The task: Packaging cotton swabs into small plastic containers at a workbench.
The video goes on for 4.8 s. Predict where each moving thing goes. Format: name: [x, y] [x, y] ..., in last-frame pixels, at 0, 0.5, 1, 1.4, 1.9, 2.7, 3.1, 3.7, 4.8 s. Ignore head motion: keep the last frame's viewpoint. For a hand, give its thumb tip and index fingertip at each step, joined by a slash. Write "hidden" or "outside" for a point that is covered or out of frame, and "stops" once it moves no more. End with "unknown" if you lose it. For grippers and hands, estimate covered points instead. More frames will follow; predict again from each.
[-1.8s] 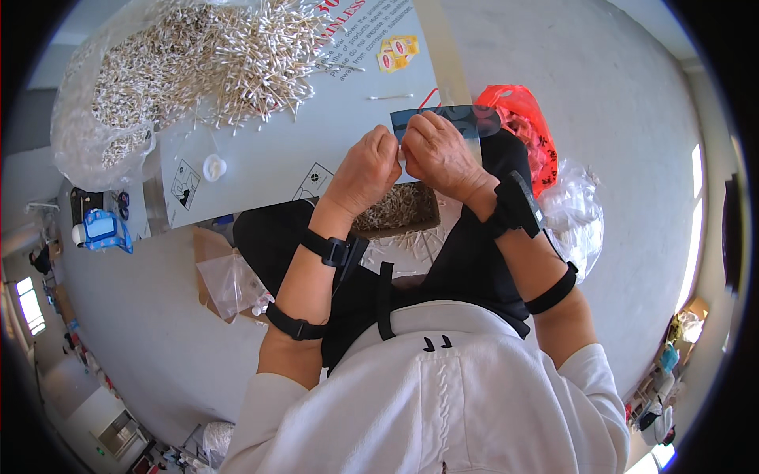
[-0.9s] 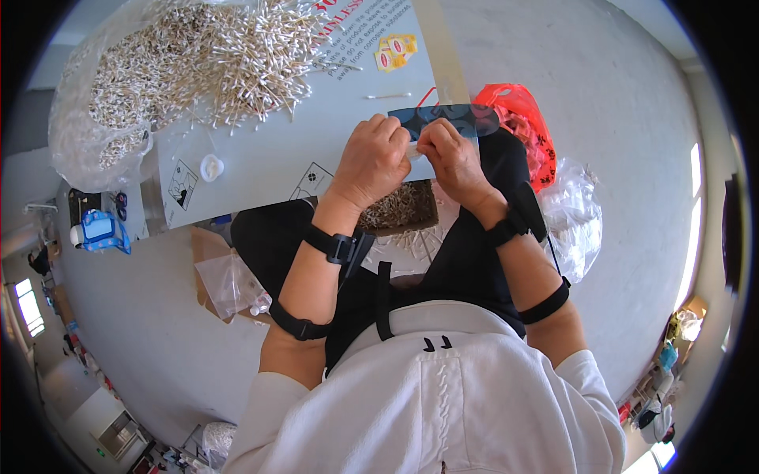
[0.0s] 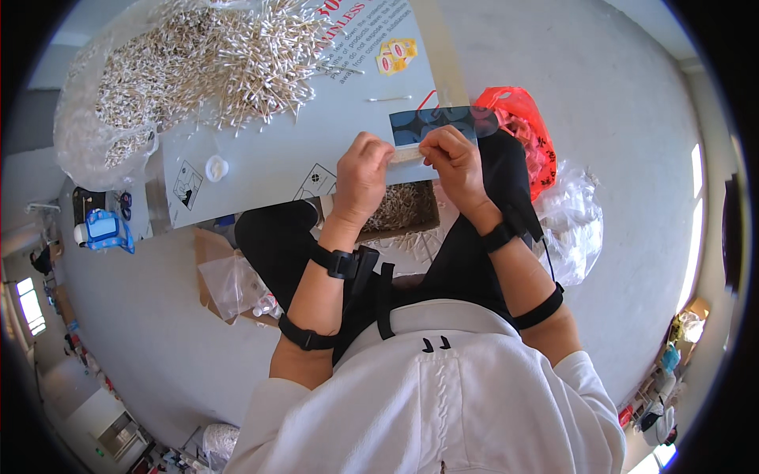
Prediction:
small clear bag of cotton swabs with yellow label: [406, 154] [410, 156] [397, 152] [415, 161] [415, 189] [414, 191] [412, 188] [409, 187] [410, 173]
left hand: [391, 155]/[390, 152] [395, 155]/[393, 155] [372, 143]/[391, 158] [411, 174]/[404, 160] [444, 205]/[436, 170] [445, 202]/[428, 175] [445, 210]/[426, 176] [436, 203]/[425, 168] [412, 188]/[413, 158]
right hand: [421, 149]/[422, 149] [422, 153]/[425, 153] [426, 166]/[427, 167] [413, 184]/[411, 161] [416, 190]/[411, 165] [408, 197]/[404, 169] [409, 198]/[405, 171] [409, 193]/[406, 169] [437, 176]/[415, 156]

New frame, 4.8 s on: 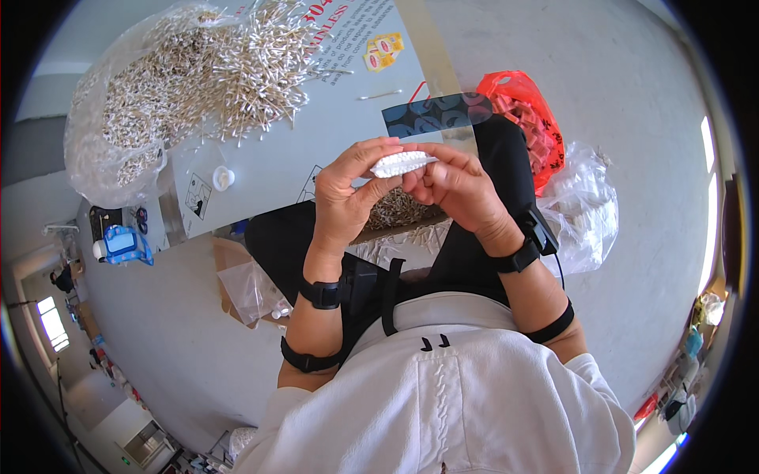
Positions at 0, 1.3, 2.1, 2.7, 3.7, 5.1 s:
small clear bag of cotton swabs with yellow label: [401, 165] [399, 170] [408, 180] stops
left hand: [404, 180]/[402, 150] [414, 184]/[400, 161] [416, 187]/[408, 166] [416, 183]/[408, 166] [411, 191]/[400, 165] [412, 186]/[400, 165]
right hand: [427, 165]/[406, 148] [411, 182]/[407, 162] [415, 187]/[412, 162] [418, 185]/[416, 164] stops

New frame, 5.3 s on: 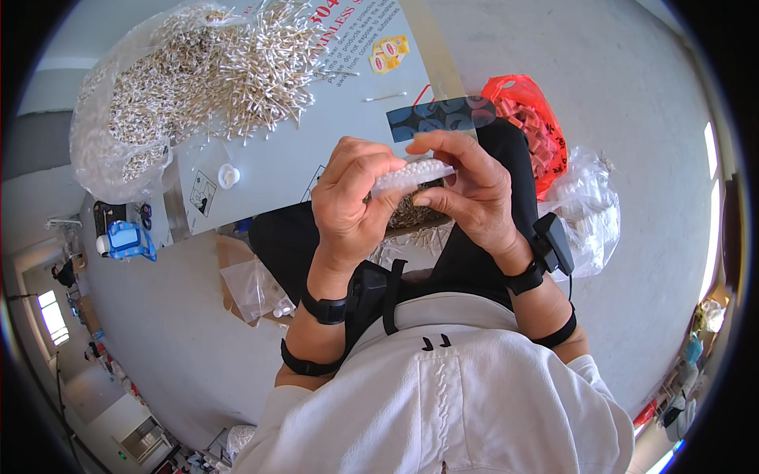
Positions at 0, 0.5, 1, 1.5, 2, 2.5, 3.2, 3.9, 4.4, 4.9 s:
small clear bag of cotton swabs with yellow label: [413, 175] [425, 190] [430, 191] [418, 184] [421, 177] [419, 175] [413, 181] [408, 157] [406, 160] [410, 181]
left hand: [416, 184]/[402, 166] [434, 200]/[419, 176] [433, 198]/[428, 174] [424, 193]/[412, 168] [431, 192]/[414, 162] [414, 187]/[402, 166] [401, 175]/[399, 159] [393, 175]/[401, 161] [399, 156]/[399, 164] [402, 164]/[388, 150]
right hand: [420, 193]/[421, 157] [428, 197]/[413, 170] [429, 195]/[414, 165] [419, 194]/[418, 169] [423, 188]/[423, 163] [426, 188]/[427, 162] [423, 172]/[420, 165] [429, 162]/[421, 161] [430, 157]/[422, 161] [422, 167]/[417, 176]

